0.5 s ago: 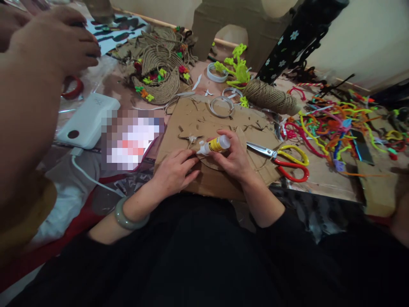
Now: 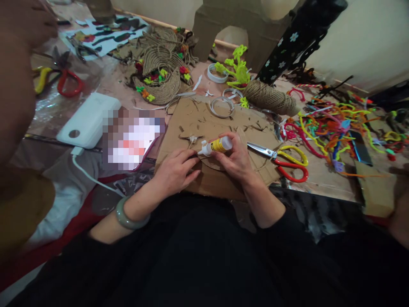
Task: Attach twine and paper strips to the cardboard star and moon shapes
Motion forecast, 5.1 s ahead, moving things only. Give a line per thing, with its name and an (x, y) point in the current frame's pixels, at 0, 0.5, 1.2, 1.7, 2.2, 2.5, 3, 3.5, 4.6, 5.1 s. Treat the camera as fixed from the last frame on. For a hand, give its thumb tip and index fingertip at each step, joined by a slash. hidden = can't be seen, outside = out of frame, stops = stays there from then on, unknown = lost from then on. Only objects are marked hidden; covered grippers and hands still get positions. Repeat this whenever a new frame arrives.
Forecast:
right hand: (210, 153)/(217, 137) (212, 152)/(218, 142) (211, 153)/(220, 135) (211, 153)/(215, 140) stops

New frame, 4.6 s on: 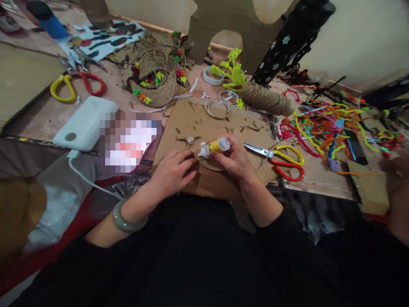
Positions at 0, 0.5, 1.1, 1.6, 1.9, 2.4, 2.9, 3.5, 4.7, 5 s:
white glue bottle with yellow label: (214, 147) (213, 146) (211, 149) (213, 147) (214, 147) (222, 154) (262, 113) (246, 101) stops
strand of jute twine: (203, 165) (203, 165) (203, 165) (203, 165) (203, 165) (204, 159) (210, 160) (210, 159) (192, 156) (190, 157)
left hand: (195, 170)/(197, 161) (194, 169)/(196, 160) (195, 169)/(196, 160) (195, 169)/(196, 160) (194, 169)/(195, 161) (194, 169)/(196, 161) (194, 169)/(196, 161) (194, 169)/(196, 161) (185, 162)/(186, 158) (187, 166)/(187, 164)
right hand: (207, 154)/(210, 142) (206, 154)/(210, 143) (205, 157)/(208, 144) (207, 155)/(210, 143) (208, 154)/(211, 143) (223, 159)/(220, 151) (253, 119)/(254, 107) (237, 109)/(244, 100) (198, 160)/(194, 159) (194, 160)/(192, 162)

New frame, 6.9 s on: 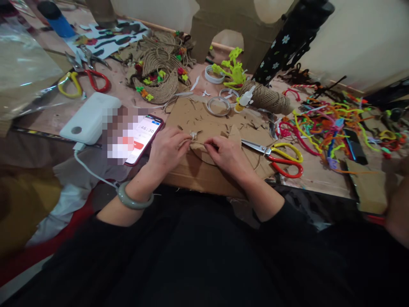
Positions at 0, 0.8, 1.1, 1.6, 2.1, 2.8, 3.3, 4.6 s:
left hand: (189, 140)/(191, 140) (190, 145)/(195, 143) (192, 149)/(196, 148) (190, 147)/(194, 144) (187, 148)/(191, 148) (193, 154)/(195, 152) (195, 157)/(197, 152) (196, 159)/(196, 155)
right hand: (206, 146)/(204, 147) (201, 146)/(197, 146) (200, 147)/(195, 146) (199, 144)/(195, 145) (199, 143)/(197, 146) (198, 145)/(196, 148) stops

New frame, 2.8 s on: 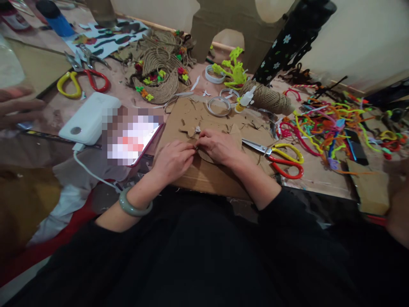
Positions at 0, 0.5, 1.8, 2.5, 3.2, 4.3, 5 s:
left hand: (193, 155)/(195, 152) (195, 157)/(197, 153) (196, 160)/(197, 156) (197, 162)/(197, 156) (193, 157)/(196, 152) (194, 146)/(192, 147) (193, 147)/(191, 150)
right hand: (198, 146)/(196, 148) (198, 146)/(196, 148) (200, 148)/(195, 150) (201, 149)/(195, 148) (198, 144)/(196, 148) (197, 144)/(194, 144) (215, 150)/(212, 152)

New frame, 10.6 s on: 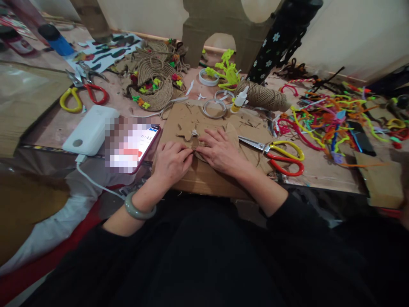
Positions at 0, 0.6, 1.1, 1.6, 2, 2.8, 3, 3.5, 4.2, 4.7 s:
long scissors with red and yellow handles: (270, 149) (270, 149) (268, 149) (270, 150) (296, 161) (244, 184) (235, 177) (233, 175) stops
strand of jute twine: (194, 150) (195, 149) (204, 147) stops
cardboard crescent moon: (232, 136) (232, 137) (229, 146) stops
left hand: (191, 155)/(192, 152) (191, 155)/(192, 152) (190, 155)/(191, 152) (190, 155)/(191, 153) (190, 154)/(191, 152) (191, 154)/(191, 153) (191, 155)/(192, 152) (190, 155)/(192, 152) (206, 168)/(208, 162) (211, 172)/(214, 163)
right hand: (200, 152)/(195, 151) (201, 153)/(195, 151) (261, 147)/(257, 143) (281, 159)/(273, 147) (304, 167)/(301, 151) (255, 199)/(245, 184) (242, 192)/(235, 176) (237, 189)/(231, 173) (235, 190)/(230, 175) (233, 192)/(229, 177)

